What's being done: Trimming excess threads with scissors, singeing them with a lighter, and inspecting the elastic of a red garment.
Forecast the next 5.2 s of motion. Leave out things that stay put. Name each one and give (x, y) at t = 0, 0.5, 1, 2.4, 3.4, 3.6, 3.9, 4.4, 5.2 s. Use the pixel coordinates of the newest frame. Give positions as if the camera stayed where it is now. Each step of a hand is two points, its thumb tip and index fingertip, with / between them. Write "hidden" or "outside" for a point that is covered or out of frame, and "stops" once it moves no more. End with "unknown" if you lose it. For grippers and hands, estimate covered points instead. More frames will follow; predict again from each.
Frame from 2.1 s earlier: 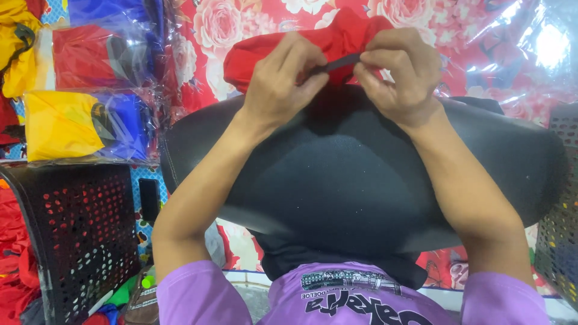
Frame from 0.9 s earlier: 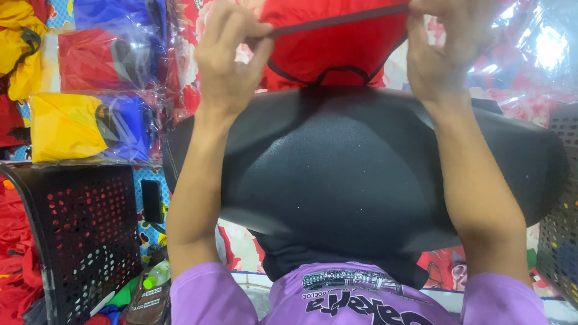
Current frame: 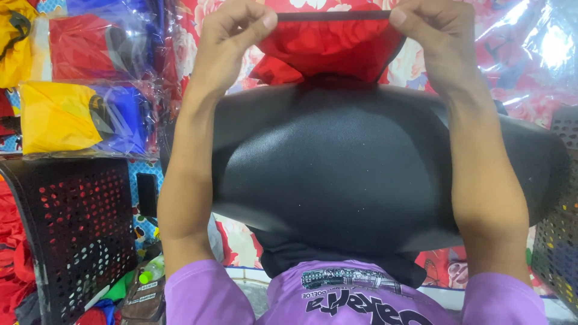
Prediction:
red garment with black elastic trim: (329, 47) (328, 47) (332, 45) (345, 43) (339, 51) (337, 54) (336, 51) (338, 50) (353, 53)
left hand: (273, 18)/(272, 30) (291, 29)/(288, 30) (284, 31)/(291, 28) (273, 14)/(274, 26) (293, 28)/(292, 32) (288, 27)/(289, 36) (273, 16)/(278, 35) (279, 20)/(281, 31) (333, 63)/(323, 51)
right hand: (392, 13)/(389, 28) (386, 16)/(383, 20) (388, 23)/(391, 28) (431, 3)/(419, 9) (378, 19)/(382, 29) (380, 22)/(384, 40) (391, 16)/(392, 37) (392, 15)/(403, 38) (385, 45)/(389, 48)

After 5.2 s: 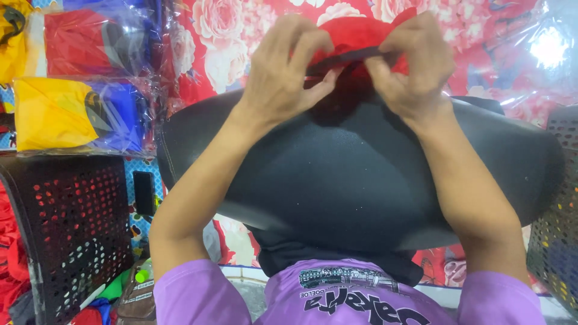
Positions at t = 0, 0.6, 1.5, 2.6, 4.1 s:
red garment with black elastic trim: (352, 50) (339, 44) (345, 41) (330, 60) (334, 52)
left hand: (333, 60)/(322, 47) (294, 28)/(292, 41) (270, 7)/(269, 26) (288, 30)/(273, 53) (283, 31)/(289, 35)
right hand: (384, 43)/(388, 45) (391, 25)/(385, 31) (432, 7)/(431, 18) (370, 37)/(377, 51) (391, 33)/(388, 46)

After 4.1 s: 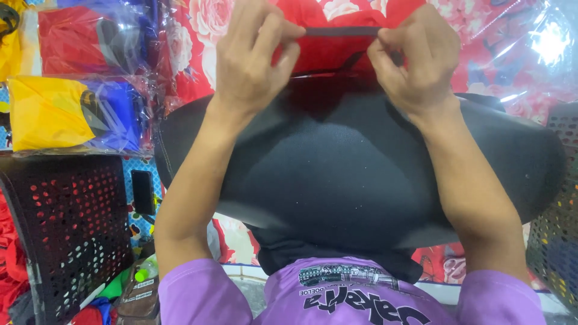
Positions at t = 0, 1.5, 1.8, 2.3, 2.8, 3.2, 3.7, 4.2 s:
red garment with black elastic trim: (334, 47) (356, 31) (350, 32) (328, 52) (328, 52) (322, 43) (336, 35) (344, 35)
left hand: (281, 26)/(288, 30) (283, 15)/(281, 30) (290, 14)/(285, 26) (289, 26)/(285, 41) (291, 27)/(286, 39) (279, 29)/(289, 10) (312, 32)/(316, 27) (297, 18)/(297, 27)
right hand: (392, 27)/(390, 41) (453, 1)/(442, 16) (424, 11)/(423, 15) (368, 22)/(372, 39) (371, 22)/(370, 37) (375, 35)/(373, 34) (354, 44)/(357, 39) (401, 12)/(401, 32)

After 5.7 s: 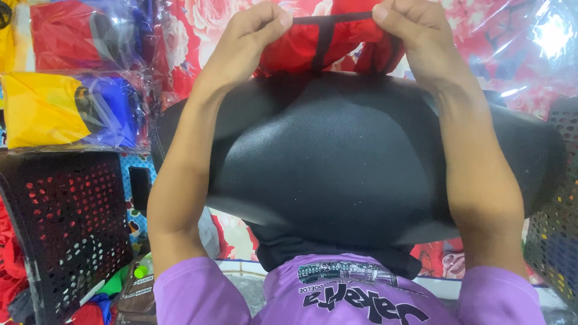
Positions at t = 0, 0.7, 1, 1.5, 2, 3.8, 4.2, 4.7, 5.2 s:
red garment with black elastic trim: (330, 38) (324, 37) (323, 31) (339, 37) (339, 40) hidden (326, 51) (349, 60) (341, 54)
small lighter with metal top: hidden hidden hidden hidden hidden hidden hidden (520, 273) (533, 103)
left hand: (288, 16)/(267, 38) (284, 21)/(293, 12) (273, 13)/(284, 4) (330, 43)/(323, 22) (323, 26)/(323, 18) unknown
right hand: (374, 10)/(389, 45) (368, 23)/(362, 22) (372, 9)/(373, 13) (359, 18)/(369, 18) (364, 16)/(372, 18) (486, 249)/(483, 256) (511, 270)/(523, 263) (516, 263)/(533, 261) (489, 162)/(495, 115)

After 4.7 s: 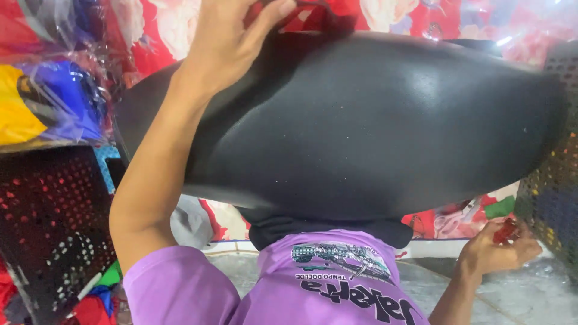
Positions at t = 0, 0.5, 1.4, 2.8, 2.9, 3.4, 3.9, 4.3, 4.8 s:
red garment with black elastic trim: (316, 14) (306, 6) outside outside outside outside outside outside outside
small lighter with metal top: (506, 231) (528, 50) hidden outside outside (333, 31) outside (324, 11) (319, 14)
right hand: (502, 222)/(519, 219) (478, 123)/(485, 68) outside outside/(335, 10) outside/(332, 1) outside (315, 5)/(318, 5) outside/(337, 21) outside/(336, 25)

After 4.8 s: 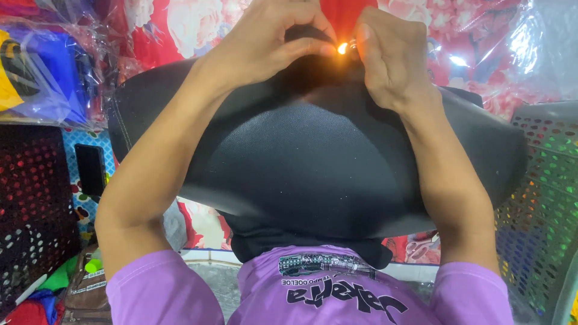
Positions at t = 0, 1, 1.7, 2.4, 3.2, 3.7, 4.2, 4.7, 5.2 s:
red garment with black elastic trim: (341, 23) (342, 25) (339, 22) (340, 23) (342, 3) outside outside outside outside
small lighter with metal top: (358, 44) (376, 20) (366, 64) (527, 264) hidden hidden hidden hidden hidden
left hand: (336, 49)/(332, 46) (326, 38)/(326, 36) (328, 35)/(330, 29) (314, 38)/(321, 25) outside outside outside outside outside
right hand: (368, 27)/(370, 57) (368, 35)/(358, 26) (338, 29)/(343, 28) (526, 255)/(537, 253) (526, 196)/(511, 204) (375, 0)/(371, 7) outside/(431, 2) outside outside

